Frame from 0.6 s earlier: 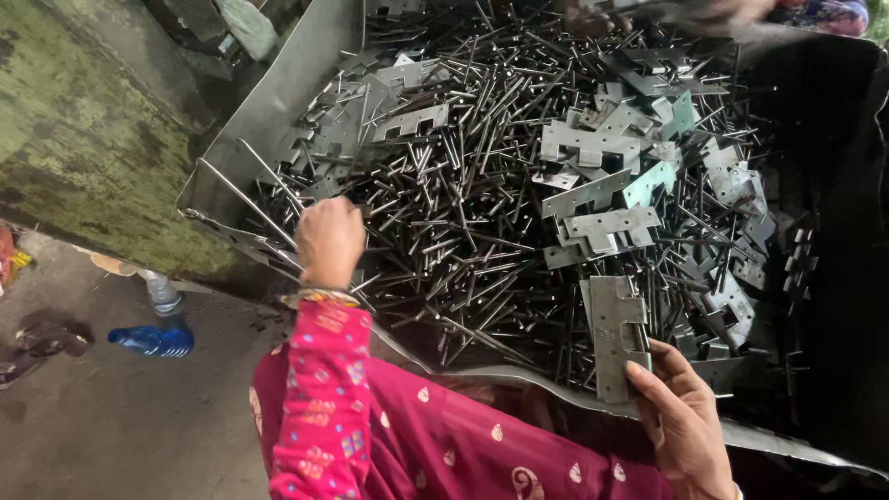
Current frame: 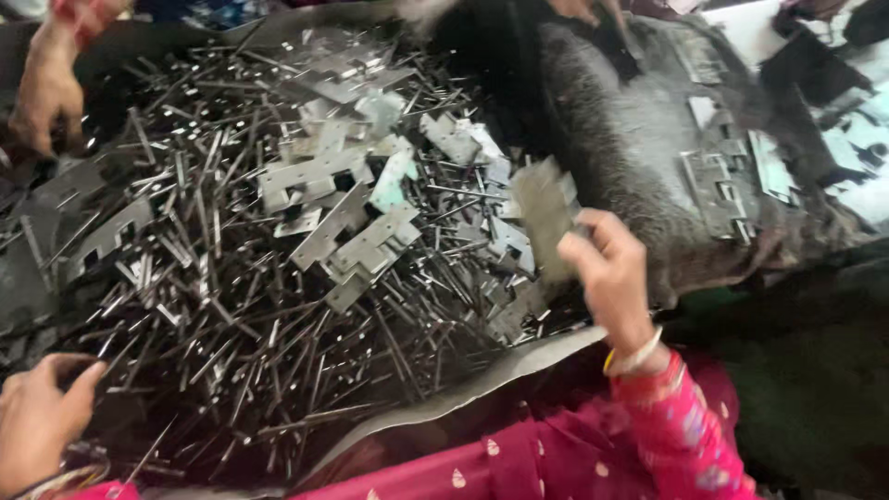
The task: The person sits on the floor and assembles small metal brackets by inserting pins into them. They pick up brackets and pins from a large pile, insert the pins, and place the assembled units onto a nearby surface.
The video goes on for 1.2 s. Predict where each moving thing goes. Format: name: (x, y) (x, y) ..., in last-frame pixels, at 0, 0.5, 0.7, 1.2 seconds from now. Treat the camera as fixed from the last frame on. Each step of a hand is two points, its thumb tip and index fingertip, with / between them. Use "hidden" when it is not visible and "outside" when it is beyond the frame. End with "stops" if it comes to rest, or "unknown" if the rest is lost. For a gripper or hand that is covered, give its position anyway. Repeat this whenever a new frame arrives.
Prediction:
assembled metal hinge: (547, 215) (675, 120) (645, 117) (645, 117)
dark notched metal hinge leaf: hidden (112, 391) (65, 379) (335, 359)
left hand: (97, 368)/(79, 366) (100, 369)/(87, 371) (48, 378)/(33, 376) (312, 316)/(301, 279)
right hand: (571, 243)/(570, 226) (663, 140)/(702, 125) (572, 224)/(584, 203) (507, 316)/(480, 296)

